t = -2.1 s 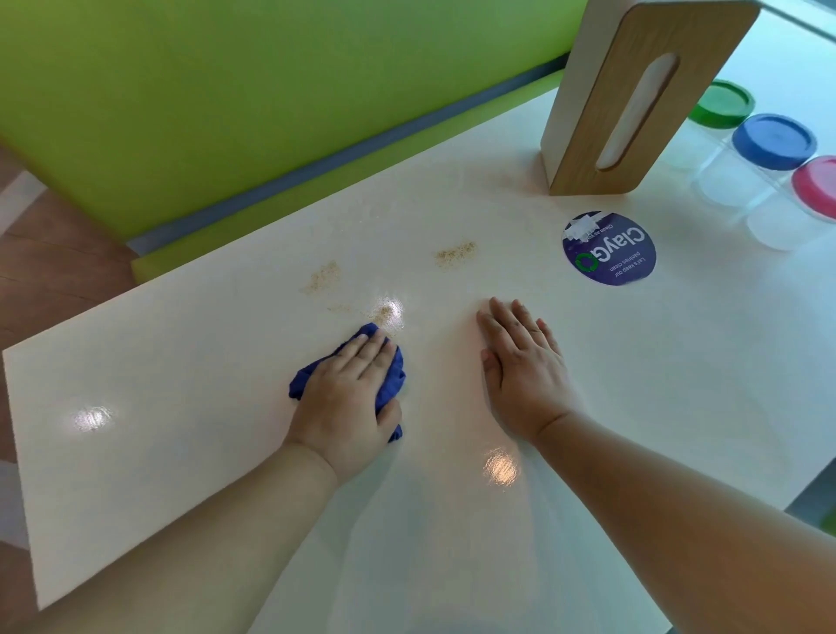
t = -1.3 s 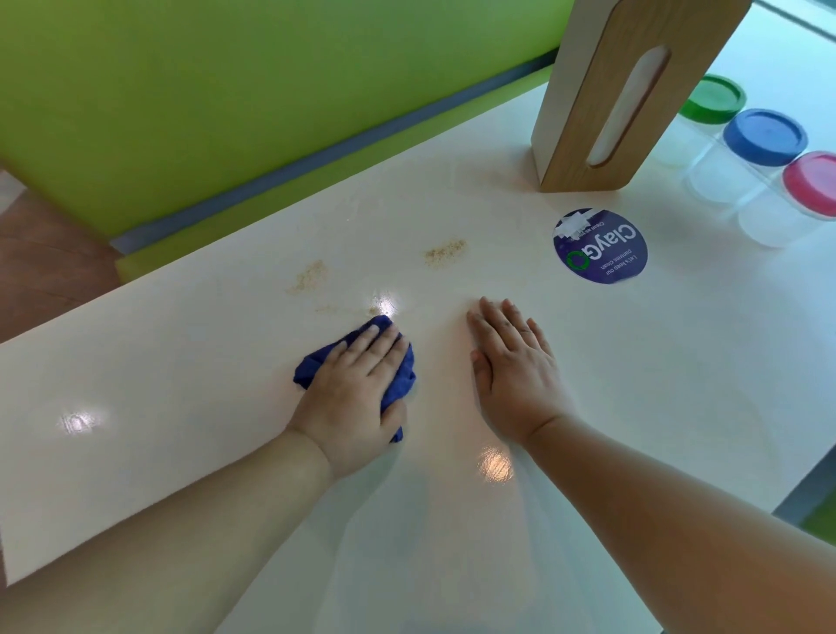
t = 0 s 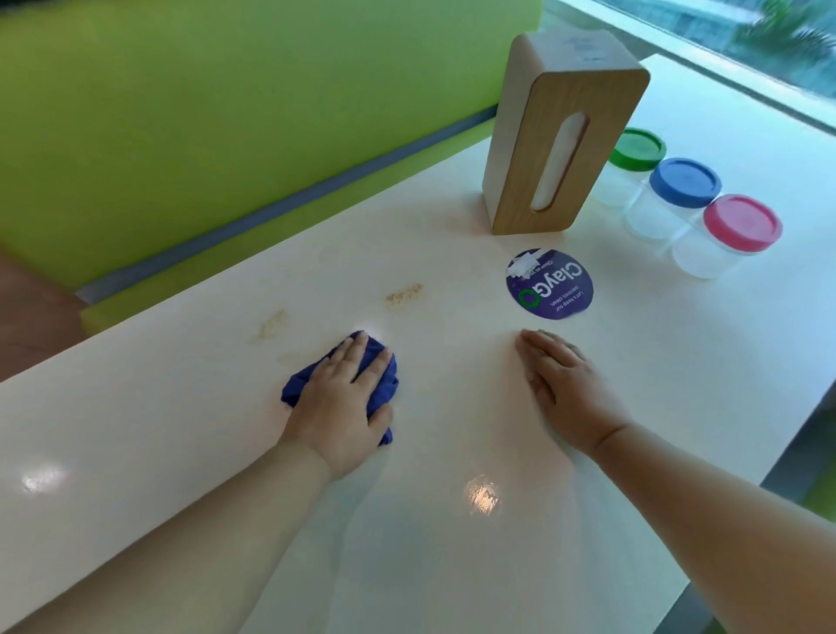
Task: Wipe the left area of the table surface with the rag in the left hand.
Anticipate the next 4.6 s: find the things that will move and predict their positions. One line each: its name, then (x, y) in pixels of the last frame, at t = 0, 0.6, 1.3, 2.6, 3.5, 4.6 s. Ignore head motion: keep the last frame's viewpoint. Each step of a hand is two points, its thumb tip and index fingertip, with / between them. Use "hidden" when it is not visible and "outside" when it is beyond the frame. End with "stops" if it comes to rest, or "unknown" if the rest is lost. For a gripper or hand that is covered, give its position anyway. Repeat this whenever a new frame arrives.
blue rag: (346, 383) (440, 384) (356, 381) (258, 400) (152, 398) (201, 332)
left hand: (389, 396)/(386, 341) (476, 405)/(484, 350) (394, 394)/(393, 340) (304, 398)/(287, 348) (188, 390)/(172, 352) (225, 334)/(240, 292)
right hand: (533, 372)/(524, 344) (531, 371)/(522, 343) (533, 372)/(522, 343) (394, 368)/(389, 341) stops

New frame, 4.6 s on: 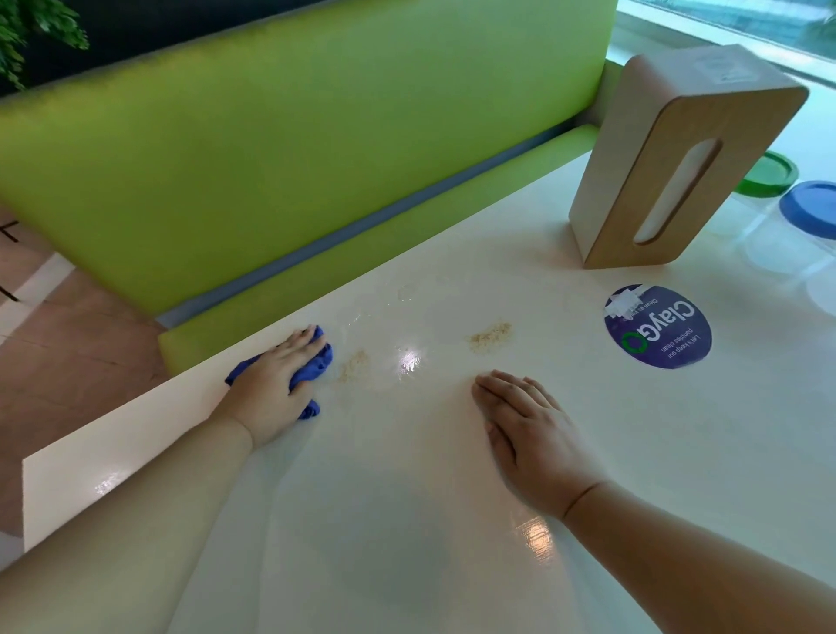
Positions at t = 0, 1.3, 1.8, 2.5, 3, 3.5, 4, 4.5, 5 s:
blue rag: (283, 373) (289, 418) (305, 417) (329, 405) (307, 407) (341, 404) (332, 390) (380, 388) (358, 390)
left hand: (307, 375)/(321, 331) (324, 416)/(321, 365) (338, 416)/(335, 365) (363, 402)/(360, 350) (344, 404)/(337, 353) (374, 402)/(372, 353) (366, 389)/(363, 341) (421, 385)/(411, 337) (393, 394)/(396, 345)

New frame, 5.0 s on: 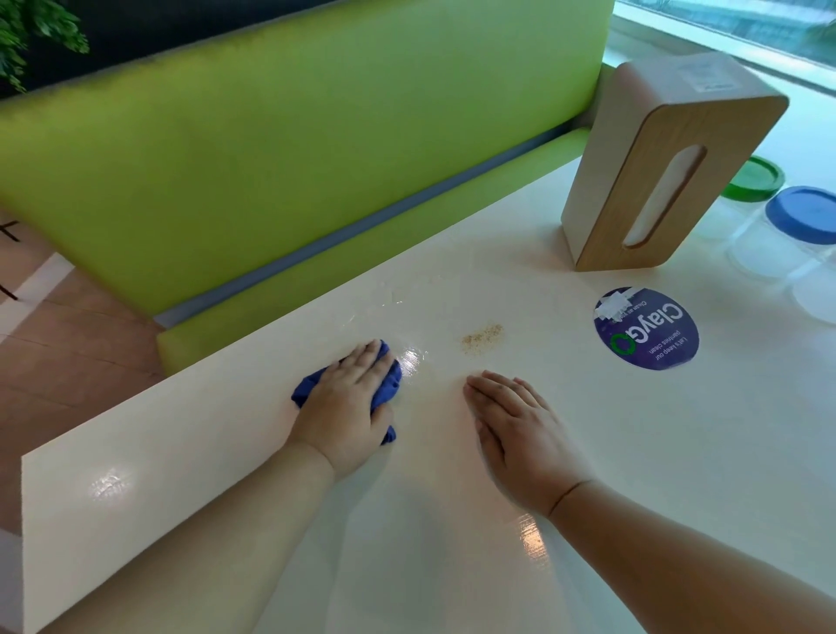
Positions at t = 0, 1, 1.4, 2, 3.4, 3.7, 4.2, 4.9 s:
blue rag: (351, 390) (352, 336) (376, 321) (400, 299) (444, 253) (472, 260) (511, 285) (544, 316)
left hand: (386, 394)/(389, 345) (377, 333)/(384, 298) (397, 311)/(409, 288) (419, 283)/(418, 261) (448, 236)/(455, 233) (496, 249)/(500, 227) (539, 273)/(549, 254) (567, 310)/(590, 306)
right hand: (484, 418)/(468, 389) (483, 422)/(466, 389) (483, 420)/(465, 388) (483, 421)/(464, 390) (583, 354)/(567, 335) (582, 355)/(569, 336) (594, 357)/(583, 337) (594, 358)/(582, 341)

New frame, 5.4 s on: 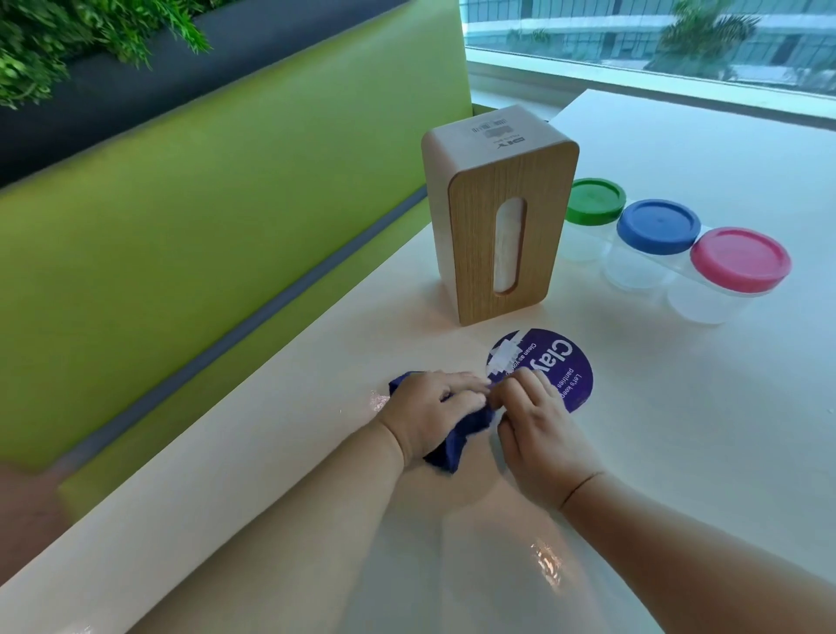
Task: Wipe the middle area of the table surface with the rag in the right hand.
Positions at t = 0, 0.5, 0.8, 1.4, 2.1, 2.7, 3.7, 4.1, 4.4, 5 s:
blue rag: (444, 418) (446, 417) (457, 442) (430, 452) (410, 457) (414, 446) (475, 534) (467, 518) (418, 515) (345, 413)
left hand: (478, 402)/(497, 391) (288, 479)/(301, 447) (311, 512)/(278, 457) (331, 521)/(278, 454) (343, 531)/(282, 451) (322, 548)/(258, 469) (326, 605)/(249, 495) (326, 603)/(248, 496) (250, 624)/(164, 555) outside/(137, 575)
right hand: (507, 414)/(497, 411) (397, 444)/(394, 379) (426, 456)/(416, 404) (391, 462)/(379, 415) (371, 458)/(351, 427) (383, 462)/(365, 430) (456, 576)/(429, 531) (428, 564)/(415, 503) (400, 557)/(375, 515) (321, 439)/(311, 410)

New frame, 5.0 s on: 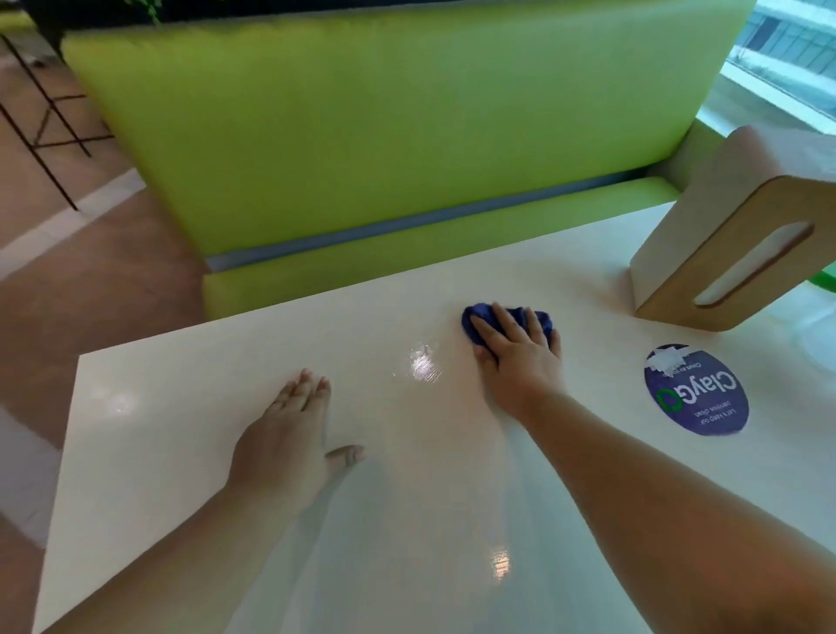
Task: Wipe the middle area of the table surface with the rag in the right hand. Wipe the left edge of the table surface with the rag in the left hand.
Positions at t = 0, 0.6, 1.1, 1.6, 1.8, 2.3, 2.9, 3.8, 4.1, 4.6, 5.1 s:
blue rag: (507, 333) (438, 330) (336, 346) (237, 431) (366, 392) (382, 461) (565, 554) (738, 598) outside outside outside
left hand: (370, 435)/(324, 363) (222, 427)/(212, 459) (175, 466)/(165, 436) (167, 470)/(161, 430) (166, 471)/(159, 432) (197, 489)/(188, 454) (327, 530)/(328, 486) (427, 607)/(426, 551) outside/(442, 618) outside outside
right hand: (480, 342)/(475, 316) (407, 345)/(406, 317) (315, 366)/(306, 337) (206, 472)/(187, 441) (344, 421)/(330, 389) (360, 499)/(343, 458) (546, 596)/(526, 540) (693, 610)/(682, 546) outside (655, 632)/(633, 568) (554, 633)/(527, 580)

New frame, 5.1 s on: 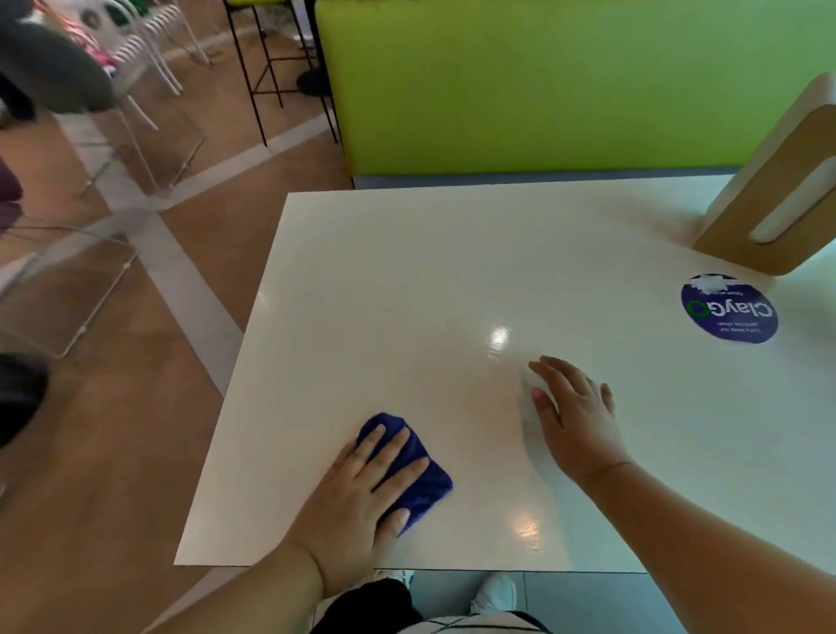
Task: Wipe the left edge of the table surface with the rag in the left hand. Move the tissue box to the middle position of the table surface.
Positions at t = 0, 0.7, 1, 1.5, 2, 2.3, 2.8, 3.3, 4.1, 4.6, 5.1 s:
blue rag: (398, 471) (280, 372) (315, 322) (322, 235) (322, 227) (320, 226) (320, 226) (320, 226) hidden hidden hidden
white tissue box with wooden lid: (784, 193) (784, 193) (784, 193) (784, 193) (784, 193) (784, 193) (784, 193) (784, 193) (801, 188) (833, 200) (801, 276)
left hand: (402, 508)/(419, 455) (295, 375)/(298, 339) (324, 332)/(332, 297) (342, 230)/(339, 209) (342, 217)/(340, 198) (374, 218)/(374, 201) (484, 203)/(489, 187) (728, 164)/(711, 145) (827, 162)/outside outside (802, 173)/(759, 200)
right hand: (540, 392)/(532, 365) (479, 357)/(470, 343) (461, 337)/(460, 303) (486, 308)/(487, 290) (520, 274)/(523, 259) (543, 278)/(542, 265) (665, 274)/(663, 263) outside outside outside outside

